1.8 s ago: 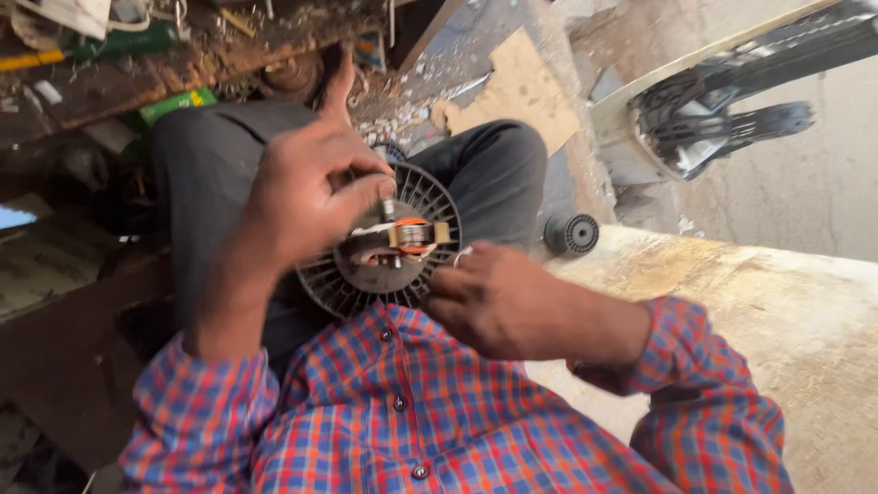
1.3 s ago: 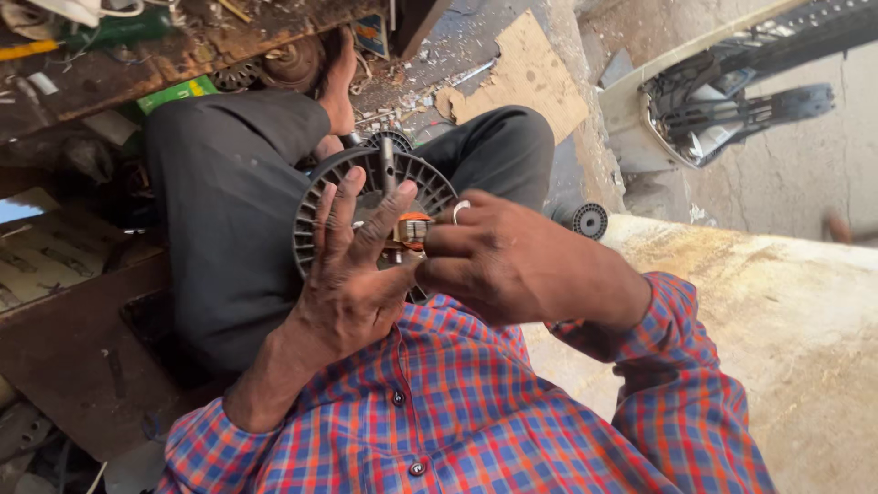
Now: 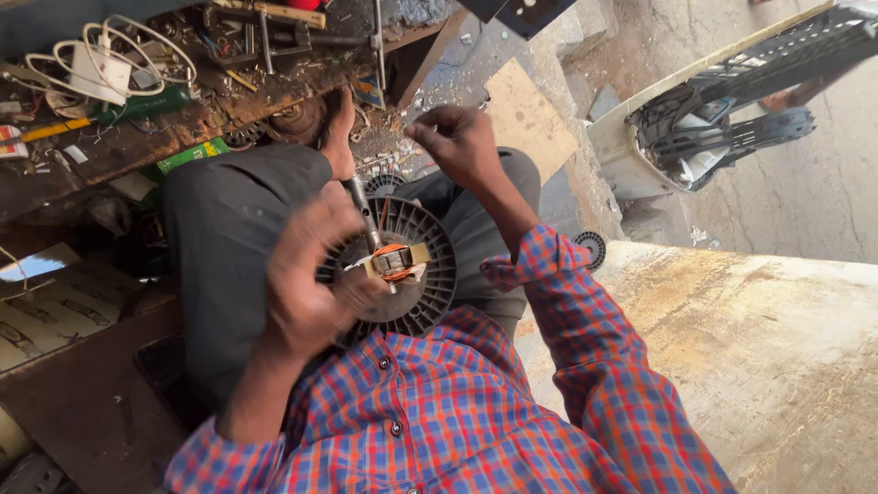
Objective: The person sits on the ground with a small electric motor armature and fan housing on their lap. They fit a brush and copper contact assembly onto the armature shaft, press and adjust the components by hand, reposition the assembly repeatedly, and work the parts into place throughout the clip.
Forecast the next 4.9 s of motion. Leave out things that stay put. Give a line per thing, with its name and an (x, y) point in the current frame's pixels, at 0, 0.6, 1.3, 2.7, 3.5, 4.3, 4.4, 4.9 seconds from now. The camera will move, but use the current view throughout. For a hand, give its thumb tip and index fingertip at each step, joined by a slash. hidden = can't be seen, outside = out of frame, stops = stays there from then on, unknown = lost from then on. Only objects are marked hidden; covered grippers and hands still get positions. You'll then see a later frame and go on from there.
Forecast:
motor armature with copper coils and shaft: (388, 262) (391, 263) (396, 263) (397, 267) (407, 264) (399, 264) (397, 265) (391, 271)
thin copper wire: hidden hidden hidden hidden (414, 196) (404, 216) hidden hidden
left hand: (384, 267)/(363, 228) (387, 216)/(385, 207) (410, 222)/(394, 213) (404, 294)/(386, 293) (402, 236)/(383, 239) (382, 268)/(371, 266) (411, 234)/(392, 226) (404, 305)/(395, 302)
right hand: (412, 127)/(418, 128) (451, 350)/(431, 332) (428, 196)/(435, 184) (405, 161)/(410, 154) (437, 151)/(442, 146) (413, 197)/(409, 188) (445, 187)/(443, 181) (411, 246)/(412, 239)

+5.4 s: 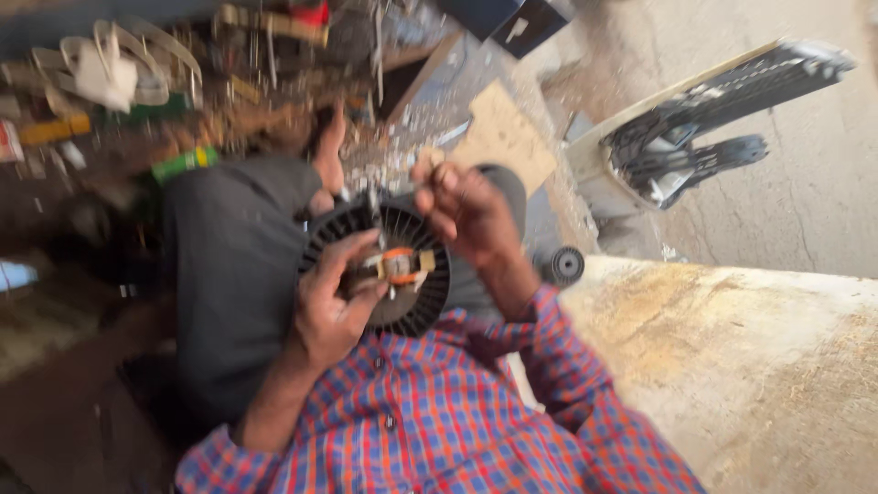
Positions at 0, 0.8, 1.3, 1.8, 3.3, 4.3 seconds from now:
motor armature with copper coils and shaft: (392, 266) (378, 238) (381, 249) (366, 258) (375, 263) (377, 261)
left hand: (383, 284)/(370, 235) (353, 231)/(332, 185) (366, 238)/(364, 215) (361, 258)/(339, 208) (320, 217)/(334, 193) (315, 204)/(332, 186)
right hand: (449, 178)/(442, 184) (412, 187)/(371, 191) (405, 201)/(371, 202) (404, 245)/(374, 236) (382, 282)/(374, 247) (386, 279)/(377, 247)

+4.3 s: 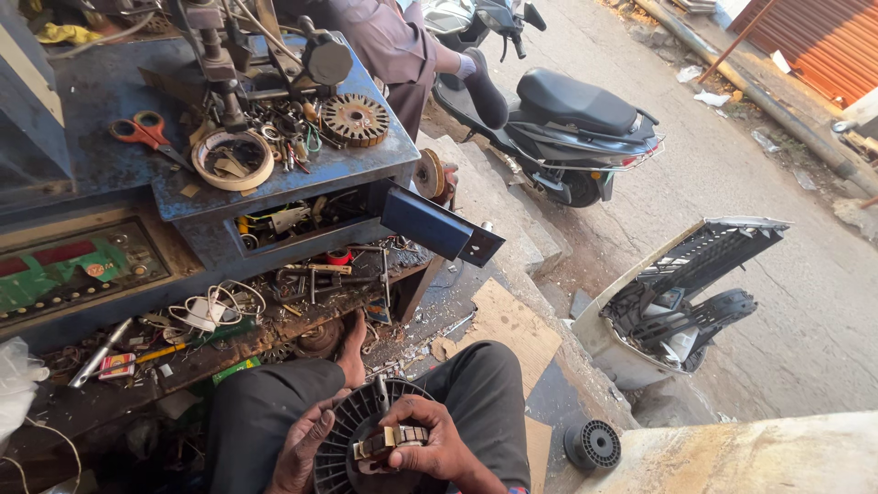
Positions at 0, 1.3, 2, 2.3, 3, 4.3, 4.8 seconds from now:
motor armature with copper coils and shaft: (387, 443) (387, 443) (392, 447) (398, 460) (414, 459) (402, 452) (410, 446)
left hand: (338, 398)/(353, 382) (339, 403)/(355, 385) (339, 407)/(344, 383) (338, 436)/(329, 410) (394, 472)/(396, 443) (408, 418)/(398, 414) (410, 460)/(407, 454)
right hand: (394, 459)/(387, 430) (394, 460)/(388, 430) (398, 469)/(394, 430) (407, 475)/(400, 438) (441, 423)/(405, 431) (421, 398)/(424, 388) outside

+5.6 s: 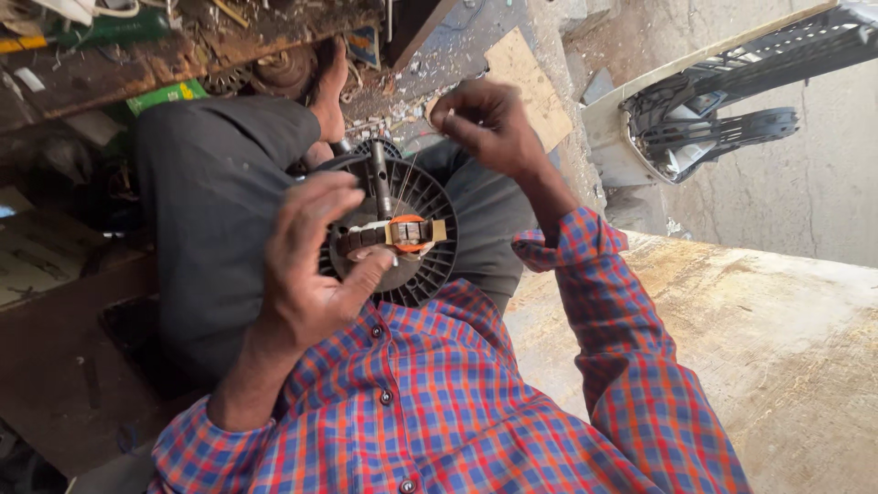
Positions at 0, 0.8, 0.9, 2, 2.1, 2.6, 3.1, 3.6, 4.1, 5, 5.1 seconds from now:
left hand: (385, 254)/(354, 199) (399, 192)/(399, 182) (398, 210)/(401, 196) (257, 176)/(189, 103) (258, 169)/(187, 95) (248, 117)/(174, 59) (245, 110)/(170, 47) (245, 111)/(167, 44) (295, 170)/(251, 112) (269, 104)/(228, 61) (263, 102)/(224, 63)
right hand: (438, 112)/(436, 113) (439, 315)/(427, 294) (441, 344)/(419, 317) (467, 186)/(486, 152) (463, 201)/(484, 168) (454, 170)/(480, 122) (456, 184)/(487, 124) (455, 203)/(481, 149) (453, 196)/(483, 144) (446, 196)/(475, 143) (452, 192)/(484, 143)

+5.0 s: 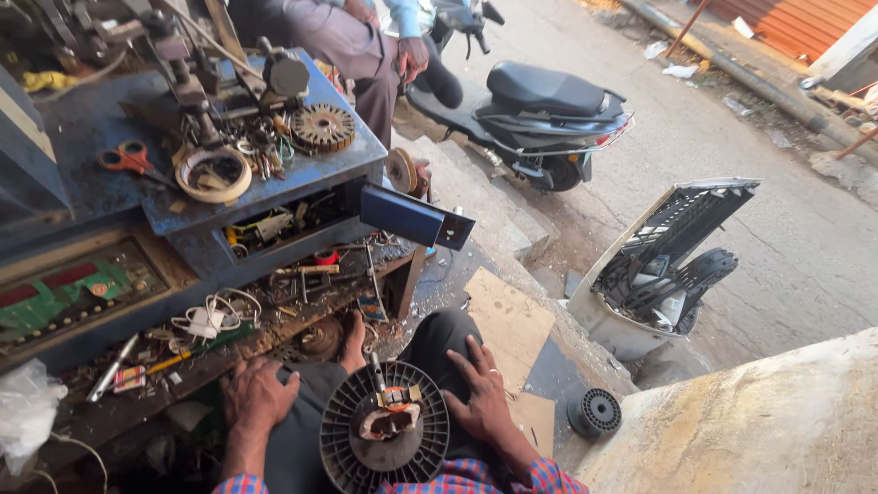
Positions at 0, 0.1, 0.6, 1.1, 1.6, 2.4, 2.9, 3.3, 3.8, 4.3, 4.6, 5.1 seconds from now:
left hand: (309, 362)/(285, 345) (305, 362)/(283, 347) (300, 368)/(279, 351) (323, 437)/(274, 395) (308, 390)/(255, 356) (294, 376)/(252, 359) (292, 370)/(252, 349) (291, 383)/(225, 358) (316, 406)/(278, 368) (297, 373)/(254, 353) (297, 369)/(257, 346) (312, 386)/(269, 349)
right hand: (442, 393)/(449, 347) (445, 389)/(456, 345) (474, 381)/(489, 346) (450, 371)/(480, 317) (459, 353)/(491, 314) (472, 364)/(513, 333) (458, 410)/(484, 367) (455, 380)/(478, 334) (456, 354)/(480, 314) (487, 330)/(487, 351) (467, 373)/(513, 340) (454, 372)/(504, 317)

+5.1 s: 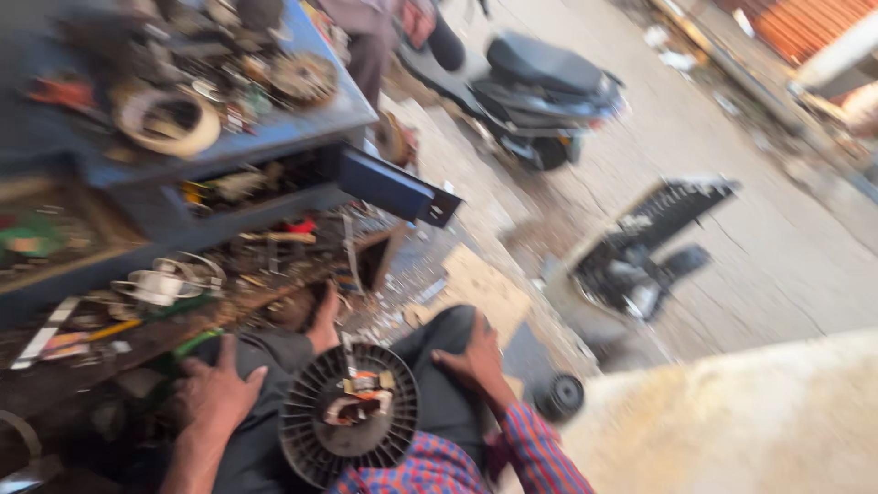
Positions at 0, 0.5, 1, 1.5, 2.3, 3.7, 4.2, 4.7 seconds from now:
left hand: (275, 362)/(229, 320) (256, 383)/(216, 343) (350, 419)/(350, 399) (371, 366)/(360, 364) (378, 371)/(366, 369) (361, 421)/(340, 378) (360, 421)/(332, 377) (360, 412)/(359, 384)
right hand: (428, 354)/(483, 300) (433, 340)/(461, 299) (368, 382)/(349, 380) (392, 348)/(394, 343) (408, 329)/(407, 325) (418, 282)/(422, 281) (393, 310)/(379, 289) (360, 373)/(360, 375)

